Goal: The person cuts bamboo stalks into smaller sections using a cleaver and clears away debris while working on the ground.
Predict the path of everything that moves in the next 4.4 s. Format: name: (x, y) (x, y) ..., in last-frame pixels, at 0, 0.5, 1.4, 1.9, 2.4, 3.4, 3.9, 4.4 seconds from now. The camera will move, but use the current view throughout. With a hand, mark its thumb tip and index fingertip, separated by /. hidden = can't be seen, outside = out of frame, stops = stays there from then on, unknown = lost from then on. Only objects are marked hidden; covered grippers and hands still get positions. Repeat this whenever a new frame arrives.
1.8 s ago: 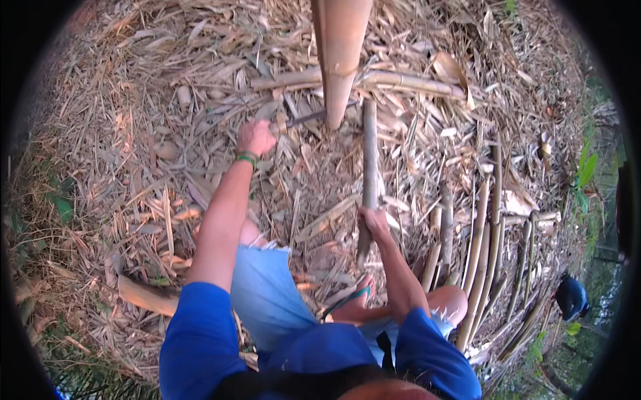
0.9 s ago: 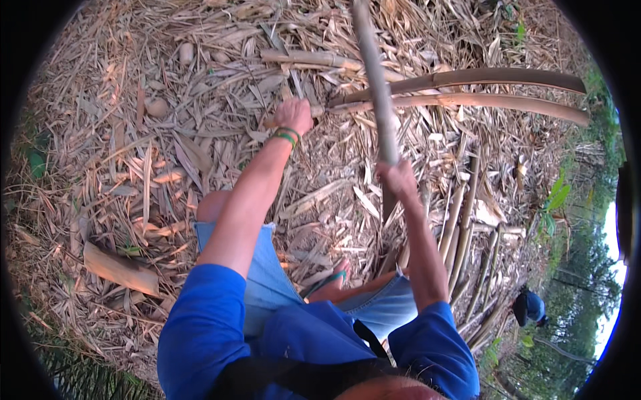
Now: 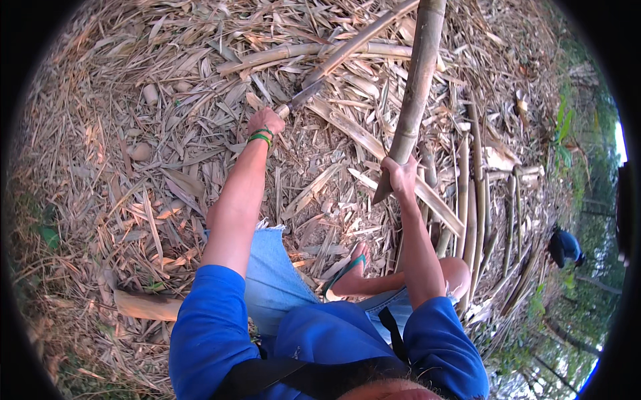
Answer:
cleaver with wooden handle: (291, 104) (237, 91) (221, 170) stops
grey pointed bamboo stick: (416, 100) (312, 146) (242, 172) stops
split bamboo half: (381, 152) (381, 152) (388, 153) (530, 171) (498, 262) (430, 279) (431, 284) (417, 278)
split bamboo half: (366, 35) (366, 35) (366, 35) (366, 35) (366, 35) (366, 35) (345, 50) (392, 83)
left hand: (278, 123)/(269, 119) (235, 117)/(227, 118) (186, 218)/(175, 211) (226, 120)/(215, 107) (323, 108)/(323, 89) (306, 90)/(299, 65) (313, 77)/(307, 55) (314, 103)/(322, 84)
right hand: (384, 161)/(388, 157) (314, 215)/(326, 209) (387, 165)/(391, 147) (506, 194)/(526, 190) (540, 263)/(551, 258) (435, 296)/(433, 301) (434, 299)/(433, 303) (437, 283)/(443, 291)

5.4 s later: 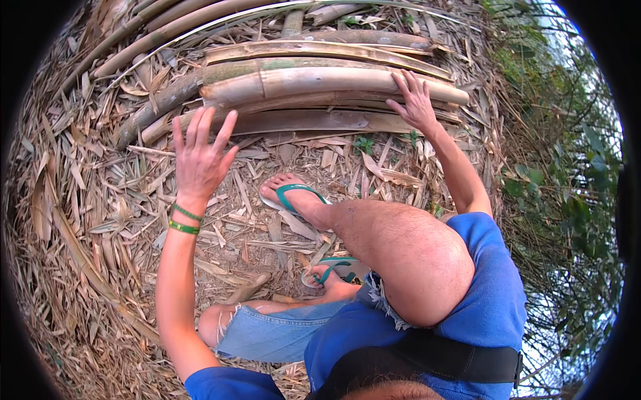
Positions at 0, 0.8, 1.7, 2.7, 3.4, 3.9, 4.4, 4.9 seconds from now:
cleaver with wooden handle: (243, 350) (243, 350) (243, 350) (243, 350) (243, 350) (243, 350) (250, 357) (163, 335)
split bamboo half: (335, 81) (286, 96) (286, 96) (286, 96) (286, 96) hidden hidden hidden
pale bamboo stalk: (180, 28) (180, 28) (180, 28) (133, 56) (65, 310) (158, 341) (181, 379) (181, 379)
left hand: (228, 150)/(229, 114) (188, 324)/(176, 320) (269, 399)/(260, 395) outside (179, 369)/(166, 367) (258, 339)/(261, 349) (263, 336)/(271, 337) (231, 308)/(243, 306)
right hand: (389, 98)/(394, 71) (385, 96)/(392, 73) (267, 10)/(278, 2) (246, 12)/outside (85, 207)/(73, 173) (186, 281)/(168, 265) (216, 340)/(208, 325) (186, 329)/(181, 320)

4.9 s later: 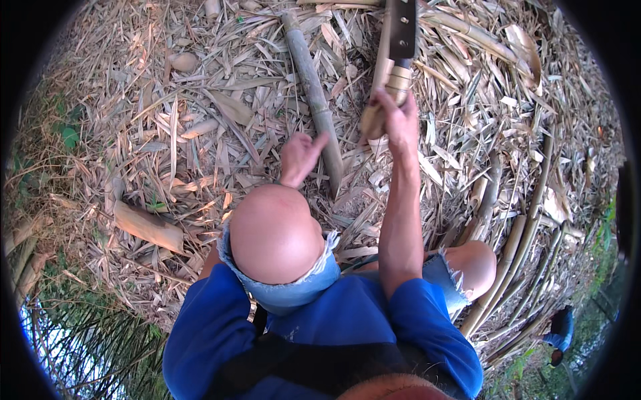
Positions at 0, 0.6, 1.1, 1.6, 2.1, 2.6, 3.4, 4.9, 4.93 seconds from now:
cleaver with wooden handle: (402, 62) (428, 122) (455, 105) (430, 106) (402, 91) (537, 45) (402, 63) (429, 28) (426, 31)
grey pointed bamboo stick: (314, 100) (272, 80) (280, 92) stops
pale bamboo stalk: (382, 65) (382, 65) (396, 31) (387, 42) (382, 35) (375, 39) (380, 38) (406, 43) (406, 49)
left hand: (331, 138)/(309, 138) (293, 128)/(267, 114) (384, 130)/(363, 112) (376, 130)/(352, 99) (376, 140)/(360, 127) (380, 140)/(360, 128) (380, 145)/(362, 128) (382, 137)/(370, 120) (383, 137)/(371, 120)
right hand: (377, 90)/(382, 88) (408, 131)/(406, 133) (426, 119)/(430, 121) (406, 121)/(409, 126) (381, 112)/(388, 114) (434, 23)/(441, 21) (384, 93)/(388, 91) (414, 49)/(414, 56) (413, 51)/(415, 59)

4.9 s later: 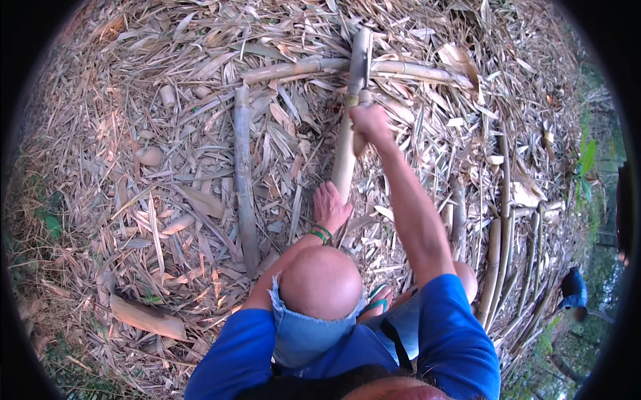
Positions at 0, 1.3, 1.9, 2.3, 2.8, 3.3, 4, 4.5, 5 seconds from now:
cleaver with wooden handle: (365, 88) (378, 123) (345, 142) (335, 119) (324, 96) (323, 95) (346, 75) (318, 68) (324, 123)
pale bamboo stalk: (349, 125) (329, 114) (322, 111) (323, 110) (318, 116) (320, 117) (327, 113) (312, 120) (331, 116)
left hand: (346, 200)/(332, 188) (332, 198)/(311, 182) (336, 206)/(318, 199) (338, 207)/(319, 202) (338, 207)/(318, 203) (338, 207)/(316, 203) (341, 207)/(319, 203) (336, 205)/(313, 203) (340, 201)/(317, 195)
right hand: (356, 112)/(359, 119) (361, 147)/(369, 144) (333, 166)/(340, 165) (444, 69)/(435, 63) (317, 124)/(320, 129) (316, 119)/(321, 127) (351, 102)/(353, 107) (317, 92)/(321, 98) (336, 141)/(343, 136)

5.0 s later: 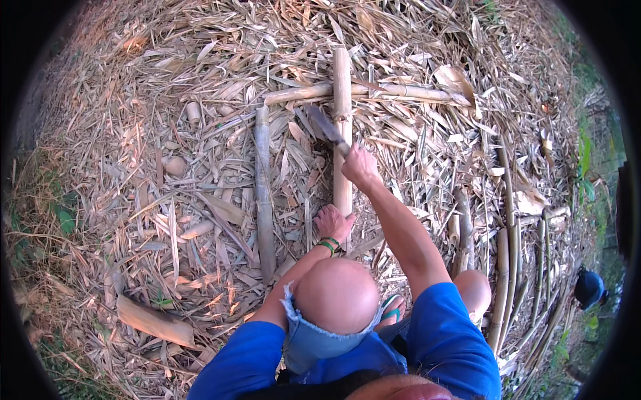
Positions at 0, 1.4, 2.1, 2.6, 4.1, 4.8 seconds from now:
cleaver with wooden handle: (337, 140) (470, 49) (543, 25) (553, 38) (565, 46) (566, 45)
pale bamboo stalk: (343, 135) (416, 31) (436, 36) (452, 35) (459, 32) (455, 35)
left hand: (352, 214)/(331, 209) (434, 44)/(404, 4) (467, 38)/(433, 6) (480, 51)/(446, 15) (481, 51)/(445, 19) (478, 50)/(441, 15)
right hand: (348, 156)/(354, 151) (461, 92)/(455, 78) (546, 87)/(534, 76) (556, 58)/(539, 89) (569, 72)/(547, 101) (581, 80)/(558, 100)

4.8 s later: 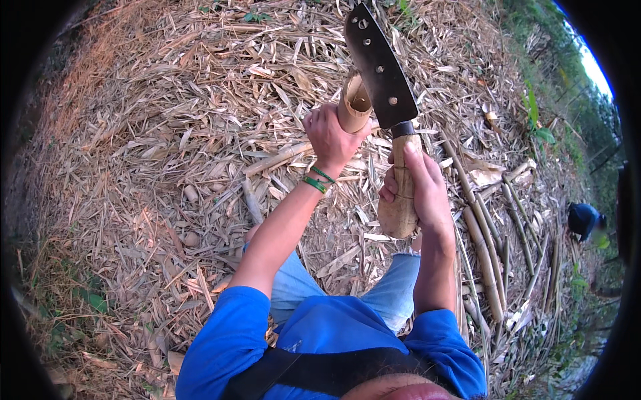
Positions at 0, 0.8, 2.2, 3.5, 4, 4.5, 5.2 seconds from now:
cleaver with wooden handle: (401, 122) (403, 143) (391, 149) hidden (214, 167) (233, 93) (275, 90)
grey pointed bamboo stick: (252, 202) (252, 202) (252, 202) (262, 236) (273, 228) (364, 176) (478, 108)
pale bamboo stalk: (353, 120) (353, 148) (352, 157) (290, 177) (306, 151) (294, 140) (311, 120)
left hand: (369, 122)/(342, 110) (467, 35)/outside (350, 57)/(351, 42) (227, 137)/(220, 138) (245, 130)/(238, 129) (221, 128)/(214, 124) (259, 122)/(246, 105)
right hand: (407, 143)/(395, 162) (398, 171)/(397, 186) (409, 191)/(411, 183) (270, 293)/(280, 281) (297, 271)/(306, 262) (418, 264)/(412, 251) (445, 159)/(444, 155)

